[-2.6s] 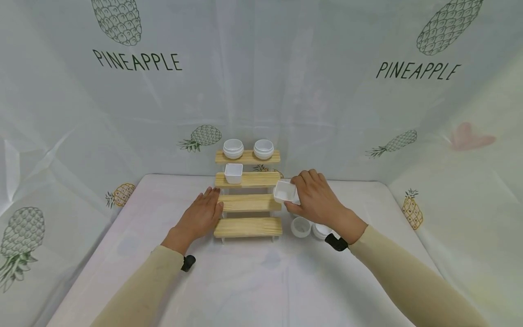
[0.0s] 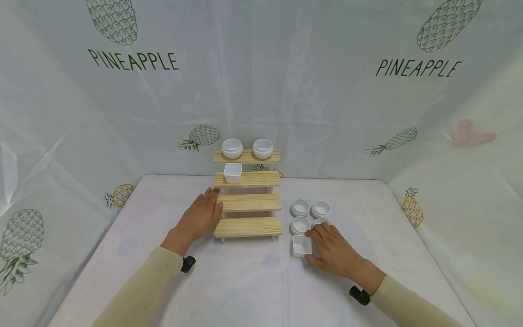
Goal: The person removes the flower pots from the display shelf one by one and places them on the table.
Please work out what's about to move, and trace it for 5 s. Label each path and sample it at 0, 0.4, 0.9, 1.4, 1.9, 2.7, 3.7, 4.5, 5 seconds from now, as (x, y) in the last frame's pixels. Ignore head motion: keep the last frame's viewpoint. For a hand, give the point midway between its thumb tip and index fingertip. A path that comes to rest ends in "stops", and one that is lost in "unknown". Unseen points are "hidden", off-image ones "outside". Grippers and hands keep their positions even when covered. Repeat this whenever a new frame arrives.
square white flower pot: (233, 173) (233, 173) (233, 173) (233, 173) (233, 173) (233, 175) (268, 195) (317, 220) (332, 240)
right hand: (309, 248) (308, 246) (280, 205) (249, 180) (237, 177) (241, 176) (277, 198) (327, 223) (343, 245)

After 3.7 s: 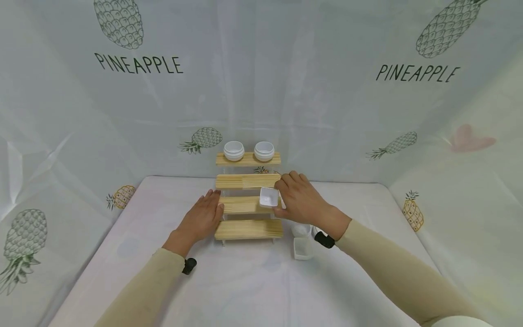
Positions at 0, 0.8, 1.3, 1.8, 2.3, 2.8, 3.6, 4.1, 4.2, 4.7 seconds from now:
square white flower pot: (270, 197) (318, 222) (333, 243) (328, 250) stops
right hand: (278, 200) (327, 226) (343, 247) (338, 254) (337, 251) (337, 249) (317, 194) (284, 163) (280, 159) (267, 153)

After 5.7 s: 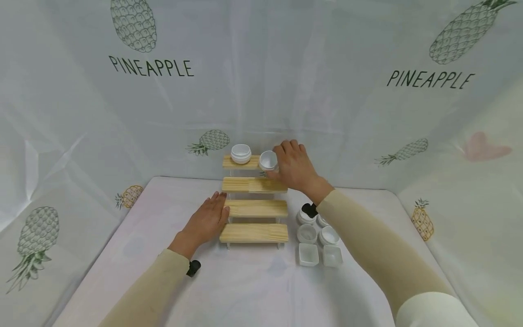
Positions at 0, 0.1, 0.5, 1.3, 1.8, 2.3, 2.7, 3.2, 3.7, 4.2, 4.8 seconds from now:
round white flower pot: (269, 162) (268, 164) (269, 178) (279, 213) (293, 255) (308, 278) stops
right hand: (273, 164) (273, 167) (273, 181) (284, 217) (297, 261) (314, 285) (314, 285) (313, 281) (294, 214) (255, 162) (242, 155)

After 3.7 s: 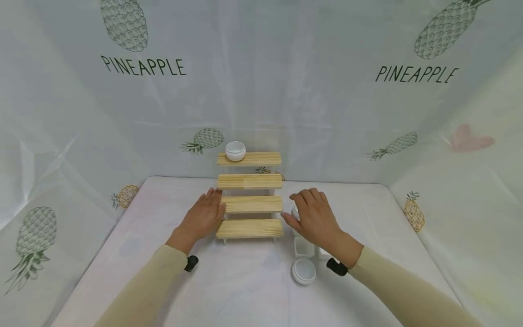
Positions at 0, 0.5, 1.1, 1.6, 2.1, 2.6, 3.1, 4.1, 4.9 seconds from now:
round white flower pot: (235, 151) (235, 151) (233, 150) (233, 150) (234, 150) (238, 152) (242, 156) (279, 178) (317, 226)
right hand: (288, 208) (249, 159) (236, 152) (236, 151) (238, 153) (242, 155) (248, 158) (286, 182) (324, 231)

